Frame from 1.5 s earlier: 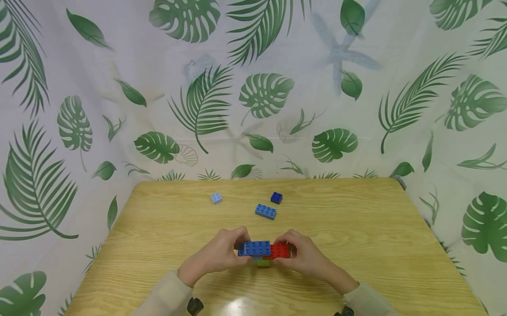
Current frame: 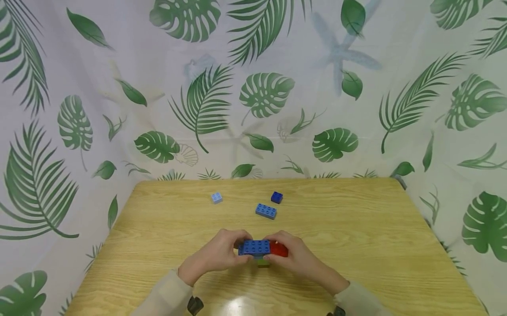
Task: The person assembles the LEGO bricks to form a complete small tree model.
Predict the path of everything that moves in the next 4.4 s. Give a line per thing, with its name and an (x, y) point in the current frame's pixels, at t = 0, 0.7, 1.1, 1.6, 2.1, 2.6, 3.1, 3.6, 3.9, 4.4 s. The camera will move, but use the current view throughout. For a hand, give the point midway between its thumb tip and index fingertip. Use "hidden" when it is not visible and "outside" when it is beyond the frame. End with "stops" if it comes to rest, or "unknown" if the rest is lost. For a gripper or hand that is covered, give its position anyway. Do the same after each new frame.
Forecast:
small dark blue square LEGO brick: (276, 197) (276, 197) (276, 197) (276, 197) (276, 197) (276, 197) (277, 197) (276, 195) (277, 199) (277, 211)
right hand: (270, 241) (269, 242) (269, 242) (270, 242) (288, 203) (287, 193) (285, 193) (283, 193) (285, 197) (285, 208)

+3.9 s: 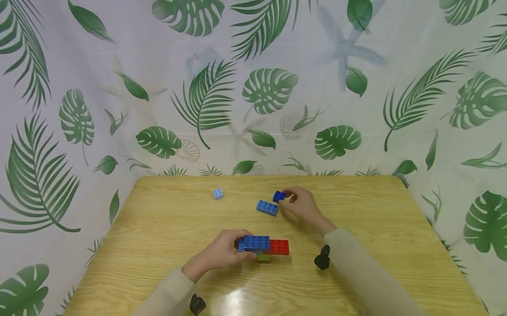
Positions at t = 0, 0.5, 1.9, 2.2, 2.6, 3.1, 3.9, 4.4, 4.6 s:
small dark blue square LEGO brick: (279, 197) (279, 208) (277, 241) stops
right hand: (287, 194) (286, 205) (283, 236) (283, 237) (284, 238) (282, 238) (281, 228) (282, 209) (280, 207)

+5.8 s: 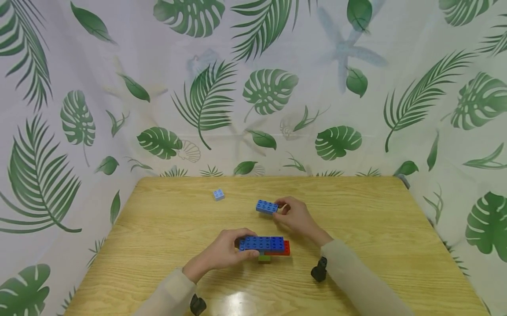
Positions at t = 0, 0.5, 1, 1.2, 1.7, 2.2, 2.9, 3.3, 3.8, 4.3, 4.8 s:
long dark blue LEGO brick: (258, 243) (257, 243) (257, 243) (257, 244) (250, 243) (248, 241) hidden hidden hidden hidden (248, 242)
medium blue 2x4 LEGO brick: (267, 207) (268, 212) (269, 226) (270, 231) (265, 240) stops
left hand: (266, 238) (267, 238) (266, 238) (266, 237) (266, 239) (266, 234) (266, 231) (265, 231) (266, 231) (265, 229) (238, 203)
right hand: (280, 205) (282, 210) (284, 222) (285, 226) (281, 235) (279, 235) (279, 235) (280, 235) (280, 235) (276, 237) (276, 237)

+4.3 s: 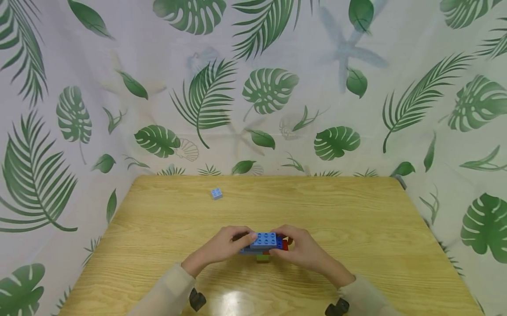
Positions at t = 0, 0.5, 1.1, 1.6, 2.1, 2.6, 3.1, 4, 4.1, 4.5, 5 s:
small pale blue square LEGO brick: (216, 193) (216, 193) (217, 193) (218, 193) (220, 194) (231, 196) (244, 208) (262, 231) stops
left hand: (263, 229) (237, 202) (223, 192) (226, 192) (229, 193) (239, 195) (250, 207) (266, 227) stops

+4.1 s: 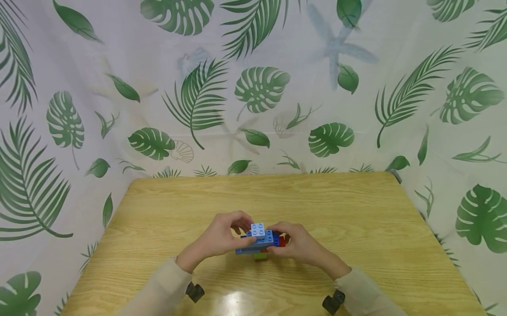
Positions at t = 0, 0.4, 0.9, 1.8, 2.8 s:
LEGO tree model with green trunk and red brick: (261, 250) (261, 250) (261, 250) (261, 250) (260, 240)
small dark blue square LEGO brick: (276, 240) (276, 239) (276, 239) (276, 240) (275, 229)
medium blue 2x4 LEGO brick: (262, 239) (265, 238) (266, 237) (267, 237) (260, 229)

